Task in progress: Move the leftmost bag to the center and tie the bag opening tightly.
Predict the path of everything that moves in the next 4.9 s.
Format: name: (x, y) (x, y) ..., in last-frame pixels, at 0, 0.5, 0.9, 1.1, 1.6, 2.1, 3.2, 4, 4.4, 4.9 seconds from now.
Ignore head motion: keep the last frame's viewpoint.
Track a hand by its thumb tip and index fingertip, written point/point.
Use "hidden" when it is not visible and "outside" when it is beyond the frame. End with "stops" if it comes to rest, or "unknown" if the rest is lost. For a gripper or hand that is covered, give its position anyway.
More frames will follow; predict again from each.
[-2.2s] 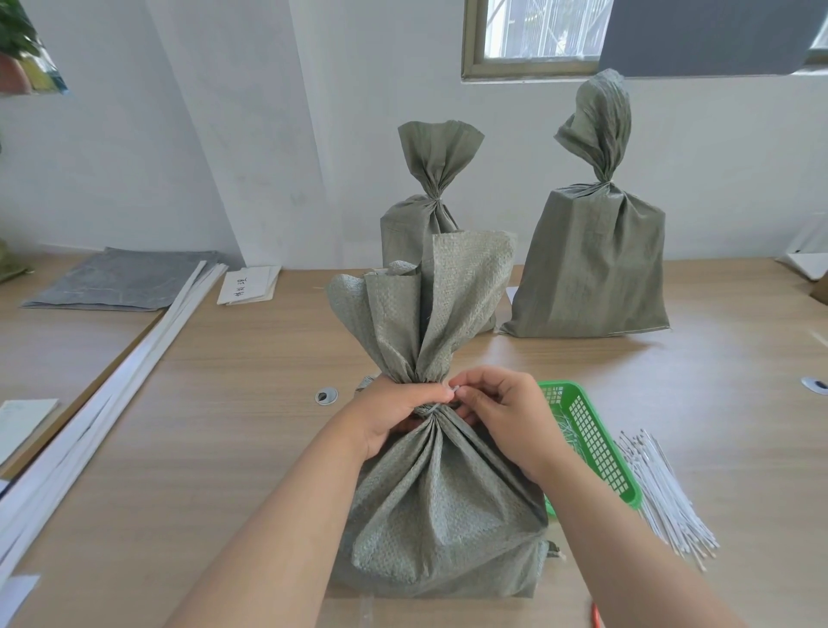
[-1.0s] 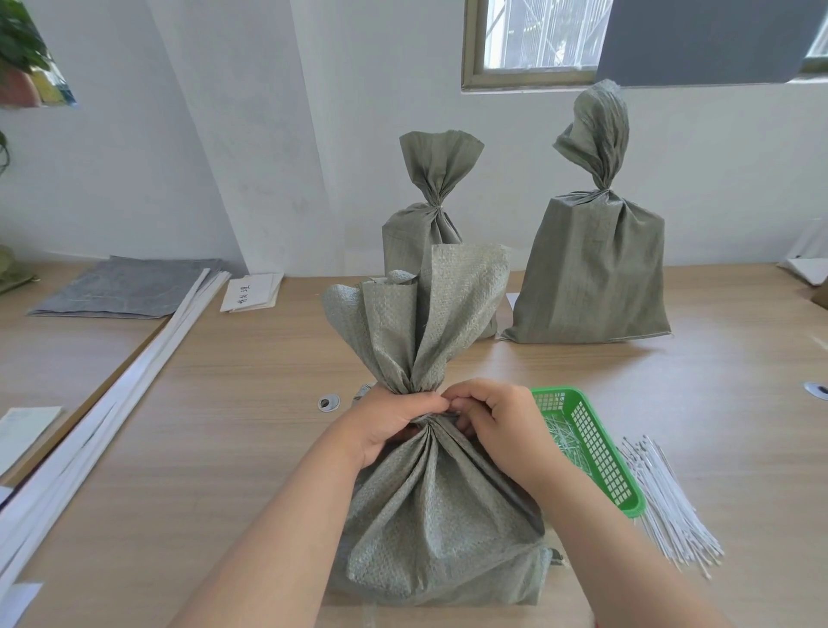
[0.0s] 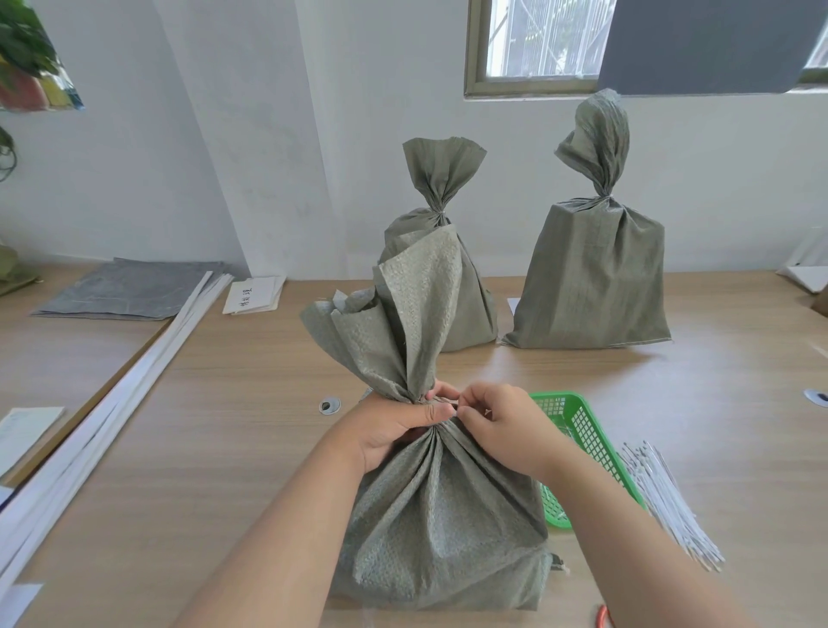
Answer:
white zip tie: (448, 403) (455, 414) (455, 416) (457, 414) (446, 407) (451, 412) (444, 412) (452, 409) (465, 393) (464, 386)
left hand: (462, 418)/(453, 405) (455, 426)/(450, 413) (457, 425)/(454, 411) (453, 423)/(446, 412) (454, 422)/(455, 402) (448, 413)/(450, 394) (453, 412)/(440, 393) (450, 411)/(434, 396) (458, 405)/(438, 390) (451, 401)/(441, 388)
right hand: (462, 408)/(463, 422) (461, 413)/(462, 423) (463, 413)/(464, 427) (474, 411)/(474, 423) (454, 414)/(449, 415) (471, 406)/(450, 408) (454, 408)/(463, 415) (468, 410)/(477, 420) (516, 412)/(520, 390) (582, 522)/(588, 501)

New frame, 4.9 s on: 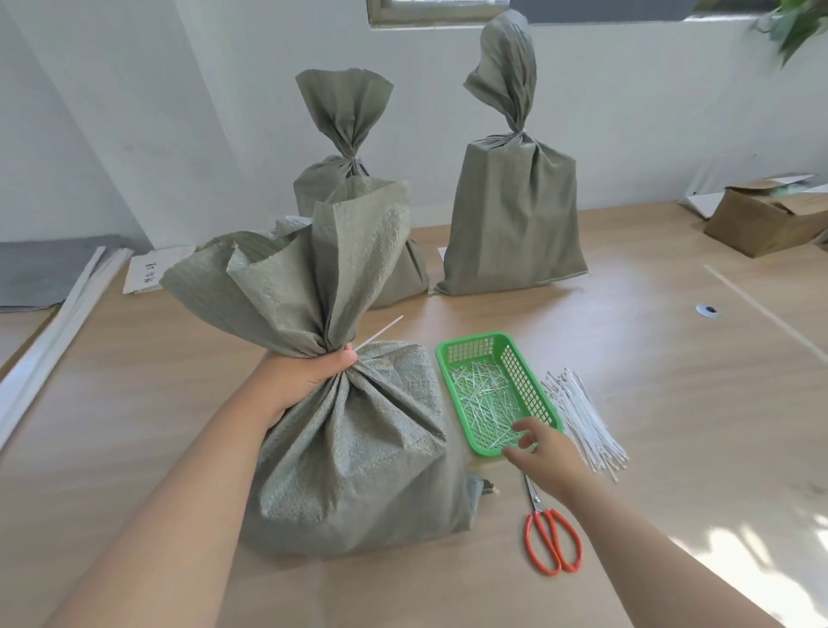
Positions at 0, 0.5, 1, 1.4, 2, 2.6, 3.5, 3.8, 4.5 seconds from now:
red-handled scissors: (546, 524) (536, 523) (540, 521) (569, 499) (466, 363) (386, 396) (385, 404) (388, 406) (397, 415)
left hand: (359, 354)/(350, 341) (353, 353)/(351, 343) (357, 354)/(350, 339) (358, 356)/(353, 345) (356, 349)/(350, 336) (344, 346)/(338, 328) (358, 345)/(354, 321) (360, 346)/(356, 321) (368, 348)/(364, 323)
right hand: (503, 449)/(510, 430) (536, 522)/(544, 517) (539, 526)/(557, 531) (567, 515)/(572, 493) (452, 352)/(465, 354) (367, 371)/(389, 397) (365, 372)/(376, 395) (364, 374)/(377, 397) (375, 381)/(385, 404)

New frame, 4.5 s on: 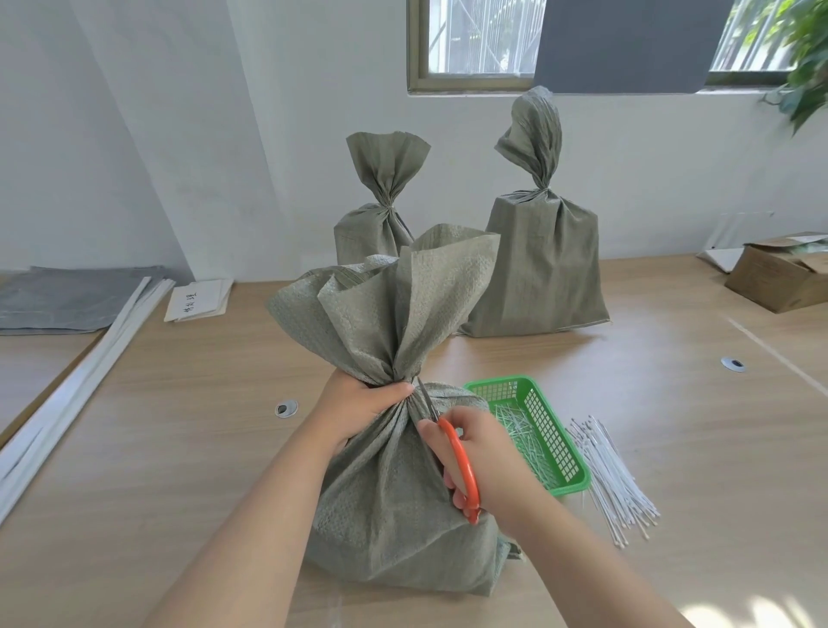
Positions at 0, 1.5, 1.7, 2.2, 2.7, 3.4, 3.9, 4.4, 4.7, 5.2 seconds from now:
grey-green woven sack: (391, 456) (392, 441) (391, 441) (390, 441) (376, 448) (384, 451) (378, 436) (541, 388) (645, 358) (811, 332)
red-handled scissors: (452, 449) (540, 581) (539, 587) (542, 597) (542, 597) (542, 597) (542, 597) (542, 597) (542, 597) hidden
white zip tie: (414, 381) (395, 372) (394, 373) (395, 375) (378, 375) (377, 388) (386, 358) (583, 280) (707, 247) outside
left hand: (410, 385)/(407, 361) (395, 372)/(388, 357) (393, 373)/(389, 358) (396, 377)/(389, 357) (359, 384)/(353, 361) (278, 524)/(313, 465) (292, 536)/(329, 488) (586, 512)/(491, 442) (709, 437)/(618, 397) outside/(780, 337)
right hand: (421, 417)/(428, 440) (543, 584)/(545, 581) (544, 589)/(546, 590) (525, 534)/(531, 526) (462, 449)/(467, 398) (421, 528)/(446, 467) (442, 490)/(451, 439) (665, 416)/(642, 362) (776, 375)/(758, 334) outside

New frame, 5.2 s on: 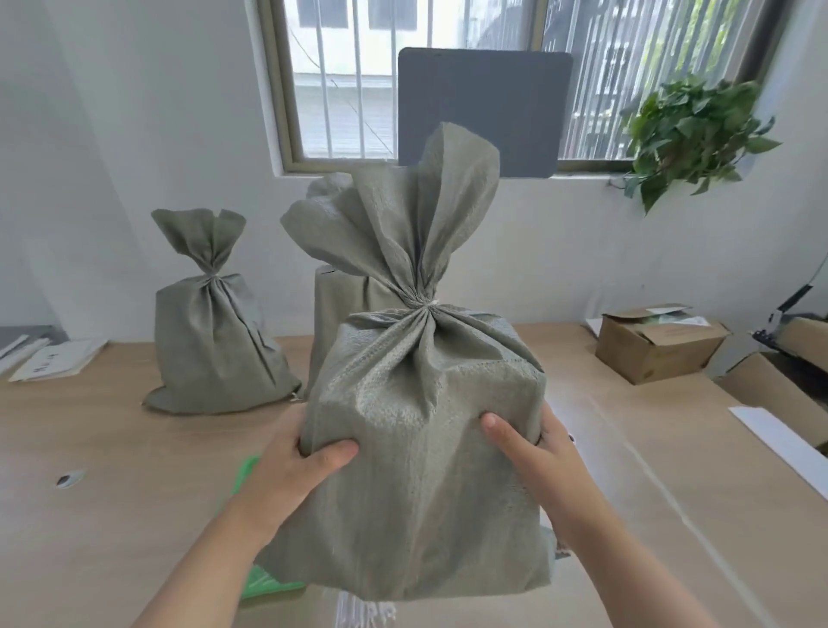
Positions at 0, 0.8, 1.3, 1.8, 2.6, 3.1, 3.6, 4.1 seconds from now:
grey-green woven sack: (420, 412) (580, 359) (567, 326) (535, 312) (530, 320) stops
white zip tie: (426, 306) (582, 281) (571, 272) (537, 269) (533, 277) stops
left hand: (360, 455)/(350, 417) (571, 397)/(546, 363) (570, 345)/(558, 320) (533, 335)/(521, 316) (530, 339)/(503, 310) (532, 335)/(500, 304) (518, 369)/(499, 329) (472, 436)/(450, 393)
right hand: (486, 417)/(491, 381) (655, 346)/(651, 319) (617, 315)/(617, 291) (575, 306)/(578, 283) (570, 325)/(577, 301) (588, 326)/(604, 299) (567, 361)/(577, 321) (507, 412)/(509, 364)

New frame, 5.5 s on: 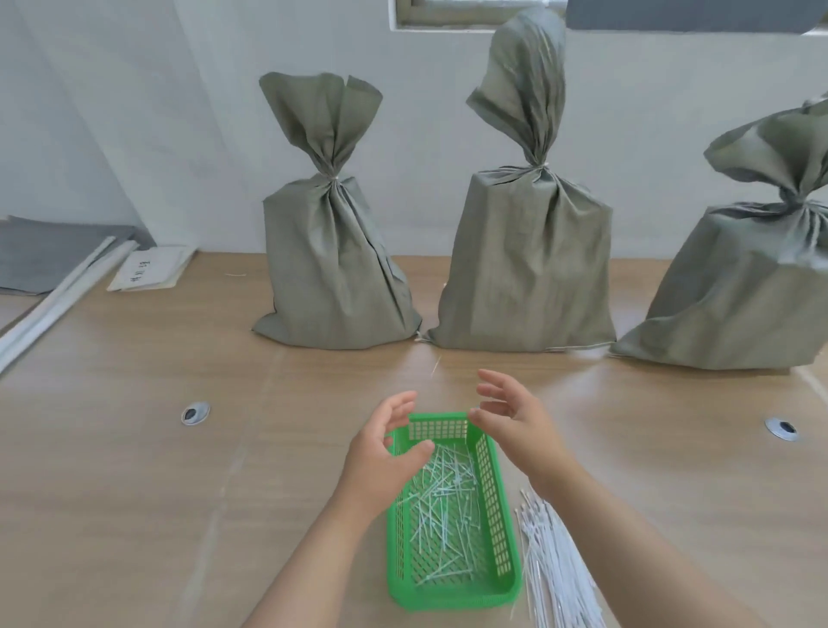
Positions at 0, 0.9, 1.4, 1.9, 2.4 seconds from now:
white zip tie offcut: (436, 365) (436, 365) (431, 372) (434, 409) (438, 465)
left hand: (433, 446)/(418, 396) (392, 411)/(389, 386) (388, 410)/(390, 395) (382, 411)/(384, 398) (383, 466)/(386, 449)
right hand: (469, 414)/(476, 373) (447, 366)/(432, 358) (436, 369)/(439, 366) (432, 375)/(434, 372) (444, 468)/(441, 459)

